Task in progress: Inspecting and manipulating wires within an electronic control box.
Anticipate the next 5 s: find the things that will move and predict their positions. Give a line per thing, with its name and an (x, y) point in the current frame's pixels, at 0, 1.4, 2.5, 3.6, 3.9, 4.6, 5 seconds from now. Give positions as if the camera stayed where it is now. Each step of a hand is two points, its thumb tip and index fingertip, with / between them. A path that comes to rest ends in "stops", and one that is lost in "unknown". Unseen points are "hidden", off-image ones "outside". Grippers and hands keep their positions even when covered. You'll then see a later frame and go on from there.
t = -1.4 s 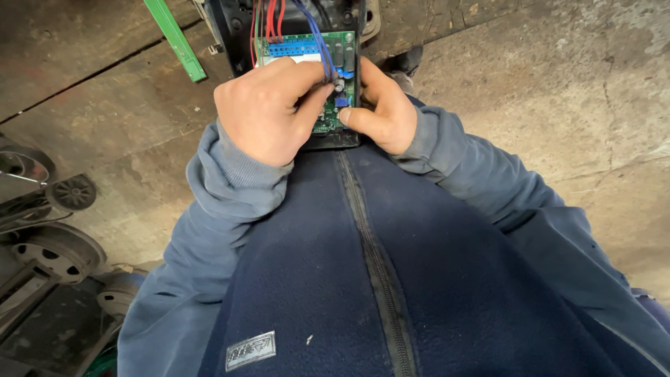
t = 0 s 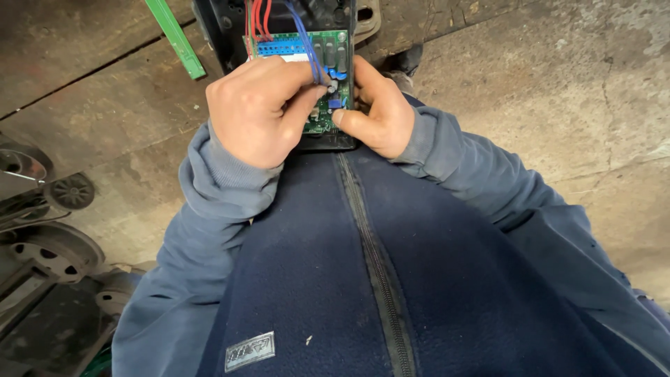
blue wires: (308, 45) (264, 36) (294, 37) (298, 38) (298, 40) (308, 43) (314, 44)
left hand: (318, 88)/(315, 75) (286, 65)/(280, 67) (302, 79)/(303, 69) (306, 79)/(303, 69) (305, 80)/(299, 75) (311, 83)/(301, 81) (315, 87)/(307, 68)

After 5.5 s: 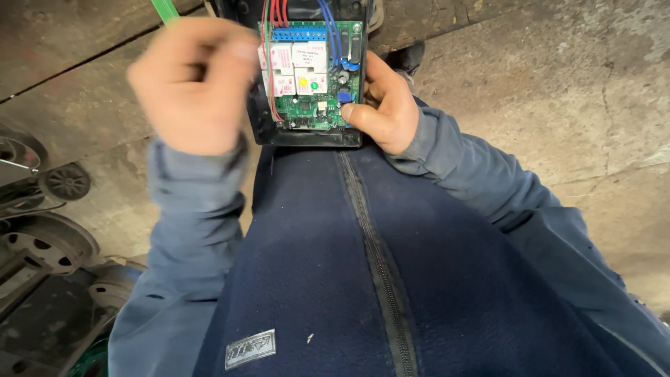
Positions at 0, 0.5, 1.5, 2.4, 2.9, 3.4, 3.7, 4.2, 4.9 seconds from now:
black control box with circuit board: (309, 65) (308, 71) (310, 34) (298, 14) (297, 9) (295, 16) (295, 16) (307, 35) (285, 56)
blue wires: (334, 34) (359, 33) (352, 13) (348, 4) outside (336, 7) (338, 6) outside (329, 2)
left hand: (242, 47)/(242, 46) (173, 53)/(185, 61) (267, 70)/(264, 69) (326, 60)/(317, 36) (336, 32)/(329, 26) (309, 43)/(301, 38) (268, 60)/(262, 53) (273, 70)/(270, 60) (229, 75)/(286, 42)
right hand: (349, 111)/(337, 51) (356, 109)/(334, 55) (350, 58)/(338, 12) (354, 34)/outside (354, 25)/(347, 2) (354, 15)/(354, 6) (374, 22)/outside (364, 39)/(363, 9) (362, 38)/(352, 22)

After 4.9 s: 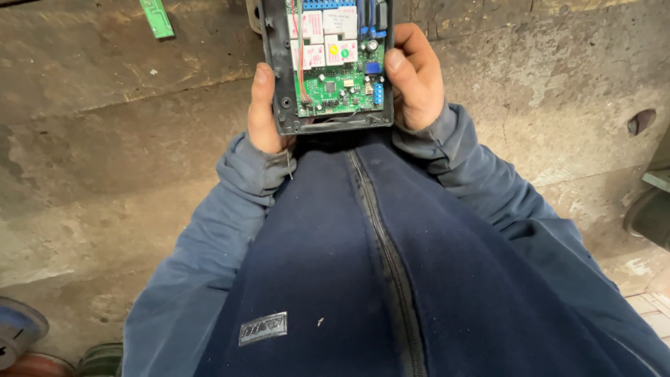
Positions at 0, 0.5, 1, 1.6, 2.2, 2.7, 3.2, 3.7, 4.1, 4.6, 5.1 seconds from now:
black control box with circuit board: (328, 57) (328, 55) (329, 57) (332, 57) (324, 40) (319, 44) (323, 46) (325, 46) (326, 51) (324, 52) (319, 53)
blue wires: (368, 17) (368, 17) (369, 16) (370, 17) (329, 16) (324, 23) (329, 26) (330, 25) (329, 30) (328, 31) (323, 34)
left hand: (259, 64)/(312, 43) (259, 64)/(308, 42) (260, 65)/(311, 47) (263, 67)/(312, 57) (321, 70)/outside (328, 71)/outside (329, 69)/outside (329, 77)/outside (330, 85)/outside (328, 86)/outside (325, 86)/outside
right hand: (395, 54)/(381, 39) (394, 57)/(380, 42) (391, 60)/(380, 44) (390, 61)/(383, 42) (355, 96)/(380, 47) (346, 105)/(374, 53) (346, 102)/(375, 55) (349, 110)/(377, 58) (349, 116)/(377, 61) (347, 113)/(373, 62) (344, 113)/(369, 63)

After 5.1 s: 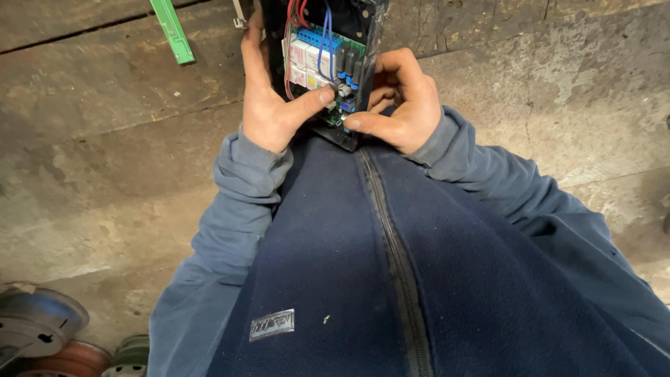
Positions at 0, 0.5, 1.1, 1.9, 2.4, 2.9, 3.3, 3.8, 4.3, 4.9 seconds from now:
black control box with circuit board: (321, 65) (322, 67) (321, 69) (323, 64) (322, 63) (328, 56) (334, 51) (336, 40) stops
blue wires: (327, 46) (323, 48) (318, 50) (326, 44) (326, 45) (341, 42) (363, 32) (360, 35) (361, 42) (355, 25)
left hand: (330, 95)/(261, 16) (330, 95)/(263, 19) (271, 68)/(269, 18) (270, 63)/(270, 13) (272, 62)/(267, 7) (275, 64)/(263, 9) (292, 71)/(273, 27) (300, 69)/(282, 28) (306, 66)/(270, 16) (327, 46)/outside
right hand: (350, 120)/(373, 70) (351, 122)/(374, 73) (351, 123)/(369, 78) (356, 116)/(371, 75) (357, 115)/(372, 76) (364, 103)/(377, 62) (376, 69)/(377, 33) (378, 53)/(377, 27) (399, 61)/(402, 36) (356, 72)/(327, 30)

